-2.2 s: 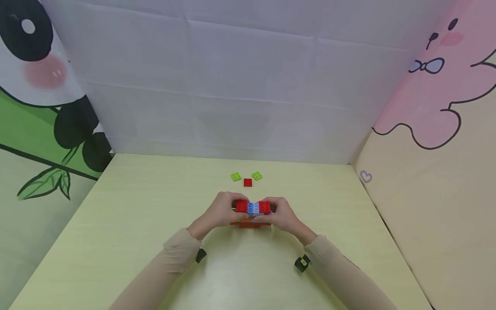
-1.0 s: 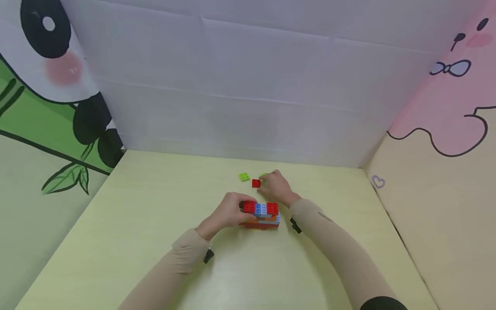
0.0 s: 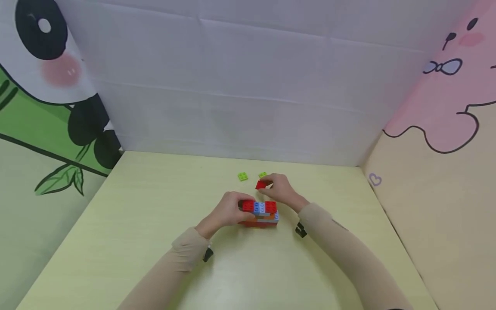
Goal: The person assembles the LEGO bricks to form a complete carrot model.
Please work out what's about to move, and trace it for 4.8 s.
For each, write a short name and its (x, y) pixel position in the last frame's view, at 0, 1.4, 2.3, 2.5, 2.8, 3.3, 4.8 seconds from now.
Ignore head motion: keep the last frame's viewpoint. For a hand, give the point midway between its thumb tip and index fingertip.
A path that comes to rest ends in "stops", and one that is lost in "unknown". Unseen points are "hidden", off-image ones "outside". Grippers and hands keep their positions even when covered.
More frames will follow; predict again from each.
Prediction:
small red LEGO plate: (261, 184) (258, 200) (256, 204) stops
right hand: (252, 185) (250, 202) (249, 207) stops

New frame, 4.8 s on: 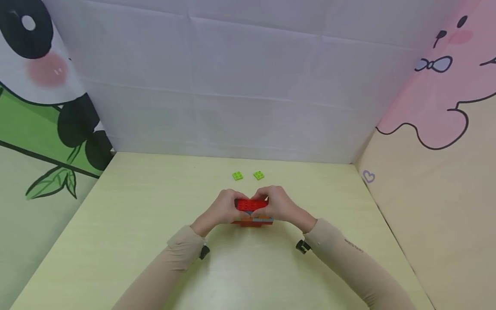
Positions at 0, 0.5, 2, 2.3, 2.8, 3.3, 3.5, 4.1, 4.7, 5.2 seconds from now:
lime green LEGO plate: (259, 176) (259, 176) (259, 176) (258, 177) (263, 182) (266, 185) (266, 186) (269, 184) (272, 190) (272, 197)
right hand: (244, 209) (244, 208) (254, 175) (253, 178) (256, 184) (258, 186) (258, 186) (260, 186) (263, 192) (263, 199)

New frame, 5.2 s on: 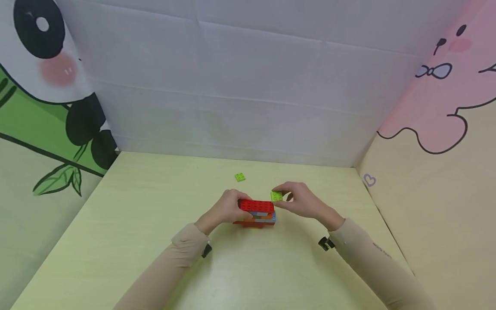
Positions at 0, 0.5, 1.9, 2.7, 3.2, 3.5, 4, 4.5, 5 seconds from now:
left hand: (247, 210) (247, 210) (248, 210) (246, 211) (246, 210) (246, 211) (238, 185) (230, 176) (233, 179)
right hand: (266, 199) (264, 205) (263, 207) (253, 210) stops

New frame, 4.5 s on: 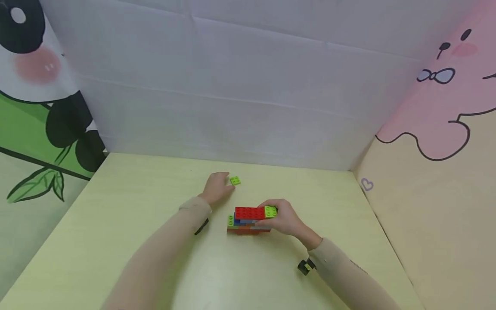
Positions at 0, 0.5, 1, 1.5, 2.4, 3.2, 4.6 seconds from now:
lime green LEGO plate: (235, 181) (235, 183) (228, 187) (229, 195) (236, 212) stops
left hand: (225, 180) (228, 183) (221, 186) (224, 193) (230, 209) (234, 212) (235, 213)

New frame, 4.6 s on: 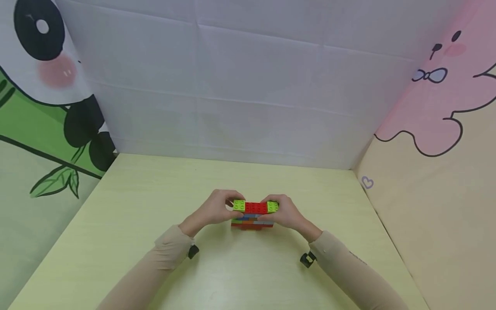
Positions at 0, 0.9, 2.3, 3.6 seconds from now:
multicolored LEGO brick model: (253, 216) (254, 217) (252, 209) (247, 201)
small red LEGO plate: (257, 208) (257, 209) (254, 196) (248, 186)
lime green LEGO plate: (273, 207) (274, 208) (270, 195) (261, 187)
lime green LEGO plate: (239, 206) (240, 207) (238, 193) (234, 185)
left hand: (238, 208) (238, 215) (231, 208) (226, 199)
right hand: (251, 211) (256, 215) (256, 207) (252, 199)

